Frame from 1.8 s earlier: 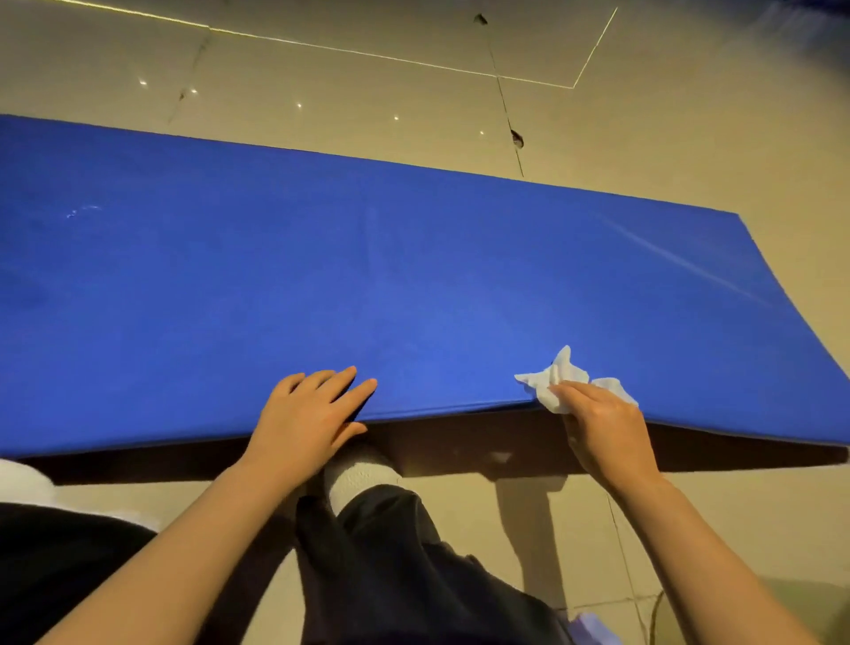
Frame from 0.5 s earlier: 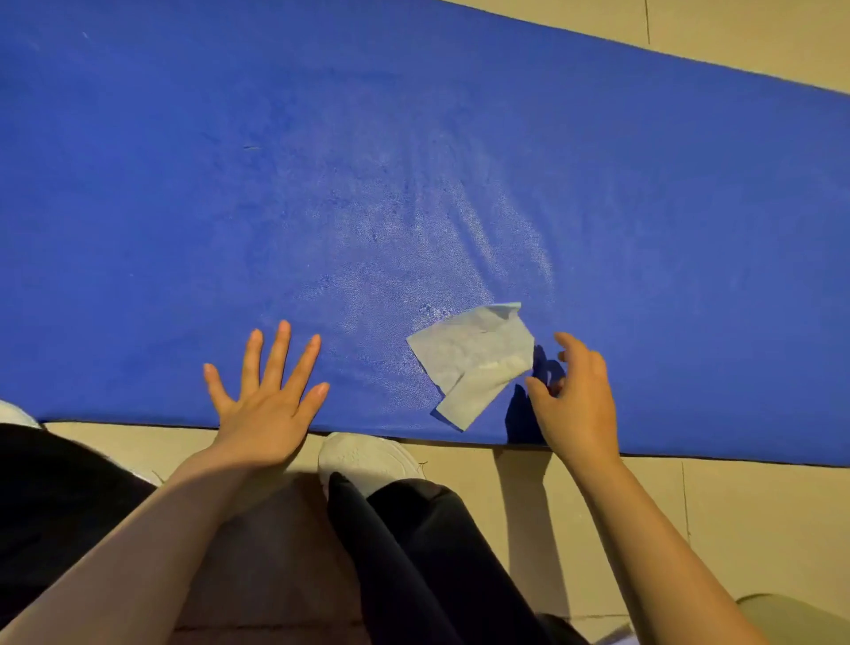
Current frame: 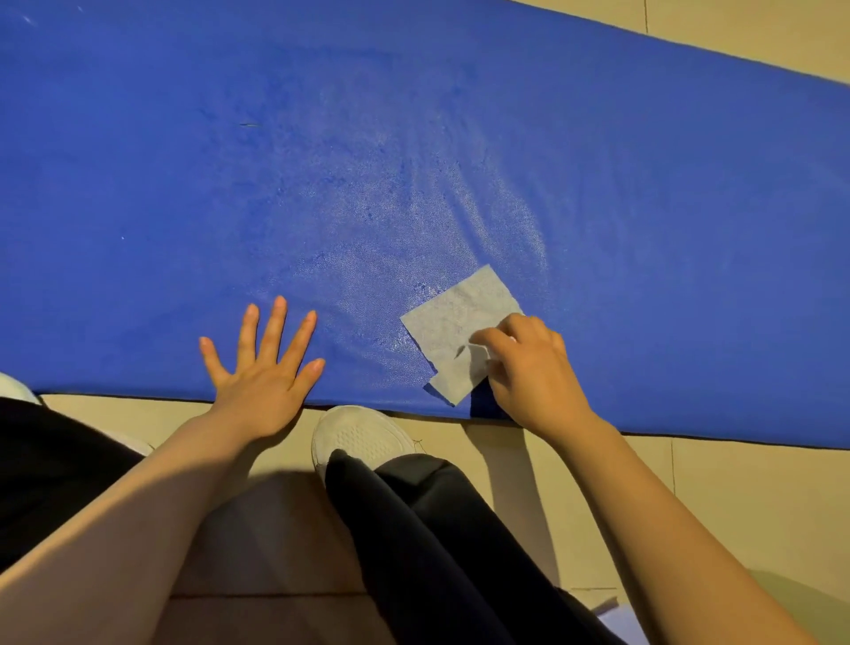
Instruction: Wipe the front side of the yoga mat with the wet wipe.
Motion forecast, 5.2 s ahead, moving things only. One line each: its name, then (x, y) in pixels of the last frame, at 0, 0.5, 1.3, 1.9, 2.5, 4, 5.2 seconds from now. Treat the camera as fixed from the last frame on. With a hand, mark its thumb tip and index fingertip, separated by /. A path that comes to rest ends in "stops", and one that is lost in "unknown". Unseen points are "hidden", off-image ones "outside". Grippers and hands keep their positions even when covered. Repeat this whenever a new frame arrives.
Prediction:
white wet wipe: (461, 332) (459, 333) (498, 345) (435, 348) (363, 354) (375, 327) (543, 236)
left hand: (318, 356)/(305, 309) (321, 358)/(306, 312) (319, 356)/(307, 311) (267, 338)/(226, 290) (269, 338)/(229, 290) (263, 336)/(224, 288) (292, 196)/(266, 157)
right hand: (502, 369)/(480, 346) (463, 364)/(455, 359) (470, 336)/(483, 295) (418, 366)/(412, 322) (345, 390)/(338, 347) (342, 362)/(340, 319) (519, 213)/(548, 195)

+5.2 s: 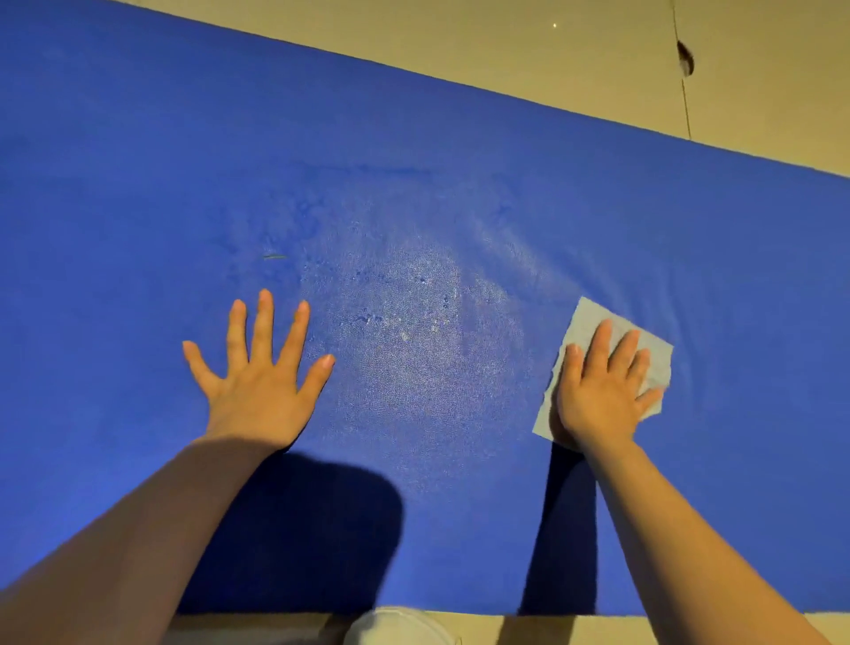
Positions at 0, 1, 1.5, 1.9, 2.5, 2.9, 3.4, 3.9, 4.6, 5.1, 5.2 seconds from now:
white wet wipe: (603, 372) (427, 316) (535, 222) (528, 164) (495, 142) (469, 143) (561, 239) (536, 320) (501, 449) (391, 497) (396, 509)
left hand: (327, 347)/(297, 299) (322, 246)/(281, 199) (347, 248)/(288, 188) (341, 245)/(285, 188) (341, 249)/(290, 190) (333, 240)/(277, 180) (338, 261)/(289, 187) (282, 391)/(251, 353) (212, 482)/(181, 410) (220, 468)/(187, 411) (221, 467)/(190, 410)
right hand: (577, 348)/(607, 324) (387, 300)/(396, 273) (509, 199)/(543, 183) (493, 143)/(516, 116) (463, 126)/(476, 93) (432, 124)/(461, 97) (533, 213)/(569, 200) (501, 301)/(532, 271) (460, 433)/(489, 390) (354, 536)/(357, 477) (373, 550)/(366, 484)

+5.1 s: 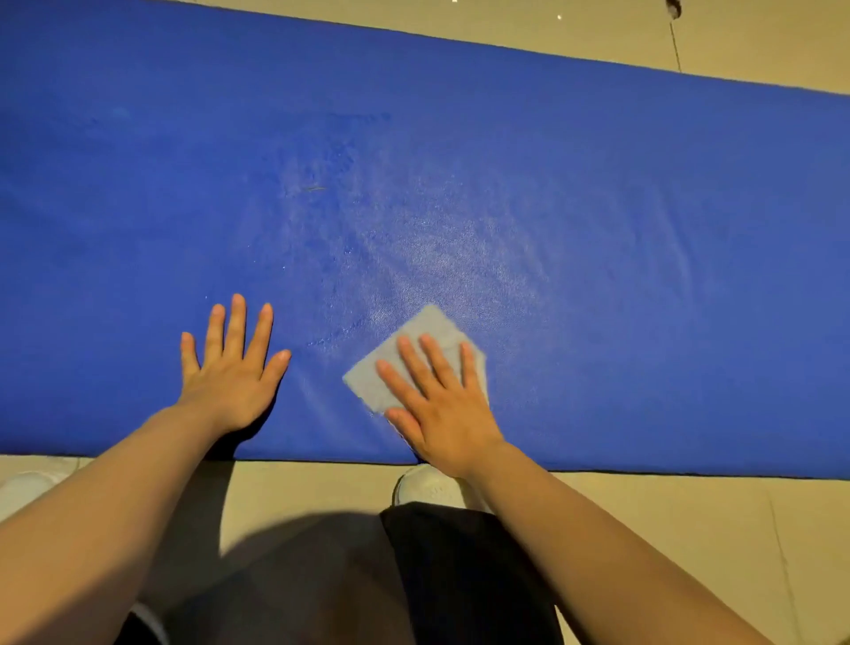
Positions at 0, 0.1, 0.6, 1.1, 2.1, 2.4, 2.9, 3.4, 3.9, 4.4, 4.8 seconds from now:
white wet wipe: (422, 375) (427, 383) (341, 395) (426, 306) (290, 410) (314, 276) (281, 255) (294, 390) (262, 426) (370, 250) (338, 172)
left hand: (283, 350)/(256, 304) (284, 350)/(258, 303) (200, 313)/(170, 282) (187, 312)/(163, 287) (174, 313)/(158, 286) (172, 314)/(155, 288) (176, 313)/(158, 282) (141, 338)/(112, 307) (120, 348)/(102, 336) (194, 197)/(173, 167) (193, 193)/(179, 172)
right hand: (394, 400)/(393, 364) (410, 412)/(401, 368) (323, 439)/(298, 399) (387, 306)/(399, 265) (264, 470)/(235, 432) (286, 310)/(276, 275) (237, 267)/(247, 233) (270, 434)/(245, 403) (230, 485)/(202, 446) (321, 248)/(341, 215) (297, 178)/(306, 147)

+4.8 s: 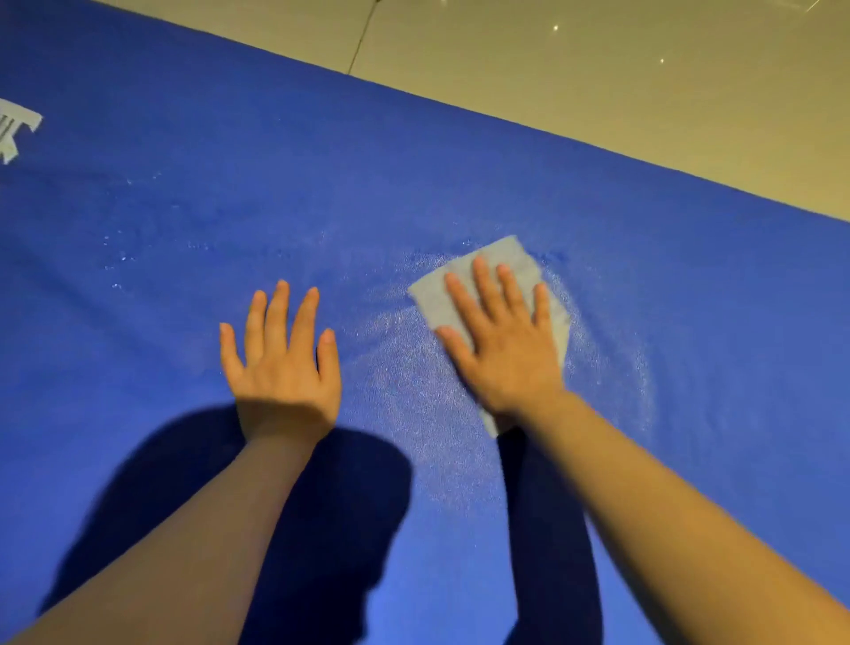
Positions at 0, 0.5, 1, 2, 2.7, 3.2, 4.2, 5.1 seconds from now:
white wet wipe: (494, 326) (447, 347) (514, 176) (453, 162) (443, 211) (572, 234) (645, 204) (538, 183)
right hand: (445, 330)/(454, 277) (402, 370)/(394, 322) (470, 159)/(496, 123) (410, 141)/(426, 103) (395, 195)/(415, 154) (530, 213)/(555, 179) (598, 175)/(630, 156) (502, 161)/(531, 134)

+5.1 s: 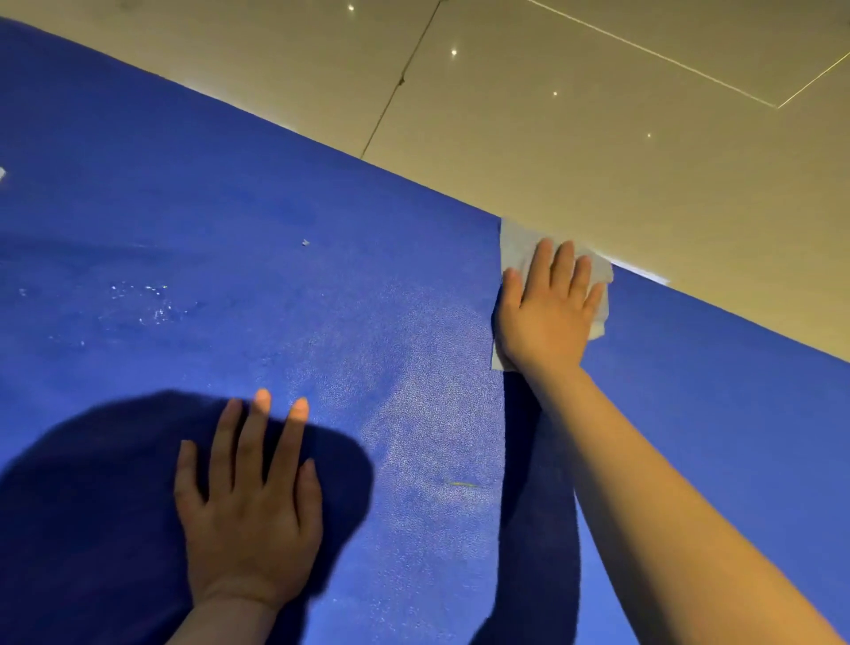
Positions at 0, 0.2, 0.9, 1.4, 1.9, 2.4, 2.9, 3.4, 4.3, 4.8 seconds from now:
white wet wipe: (550, 295) (389, 339) (453, 279) (647, 336) (545, 477) outside outside outside outside outside
left hand: (297, 458)/(284, 403) (299, 458)/(286, 406) (295, 460)/(281, 405) (292, 457)/(281, 402) (297, 453)/(288, 400) outside outside outside outside outside
right hand: (515, 269)/(546, 242) (355, 358)/(351, 315) (411, 269)/(429, 228) (615, 314)/(657, 297) (495, 460)/(531, 403) outside outside outside outside outside

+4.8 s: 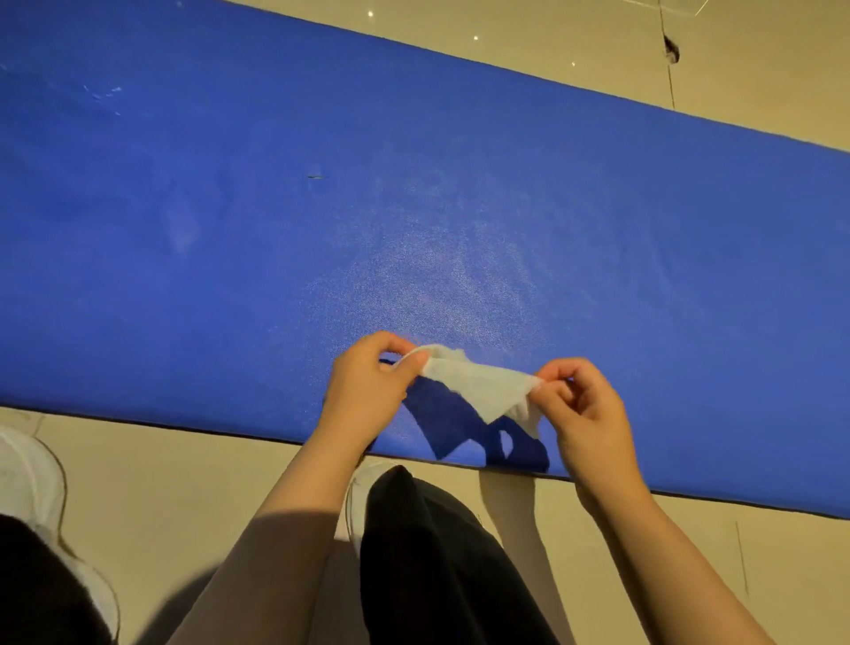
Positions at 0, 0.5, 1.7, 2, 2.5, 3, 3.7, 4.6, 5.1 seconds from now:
white wet wipe: (478, 383) (411, 393) (429, 371) (395, 345) (545, 382) (441, 382) (428, 376) (561, 274) (428, 193)
left hand: (423, 348)/(418, 358) (330, 341)/(321, 345) (383, 373)/(381, 354) (291, 398)/(262, 339) (298, 410)/(255, 343) (283, 405)/(260, 340) (309, 321)/(300, 289) (319, 180)/(303, 150) (310, 177)/(299, 153)
right hand: (535, 385)/(533, 380) (502, 339)/(494, 349) (494, 316)/(499, 311) (343, 358)/(364, 324) (490, 398)/(513, 353) (409, 385)/(415, 347) (388, 383)/(403, 340) (533, 251)/(564, 235) (396, 187)/(410, 161)

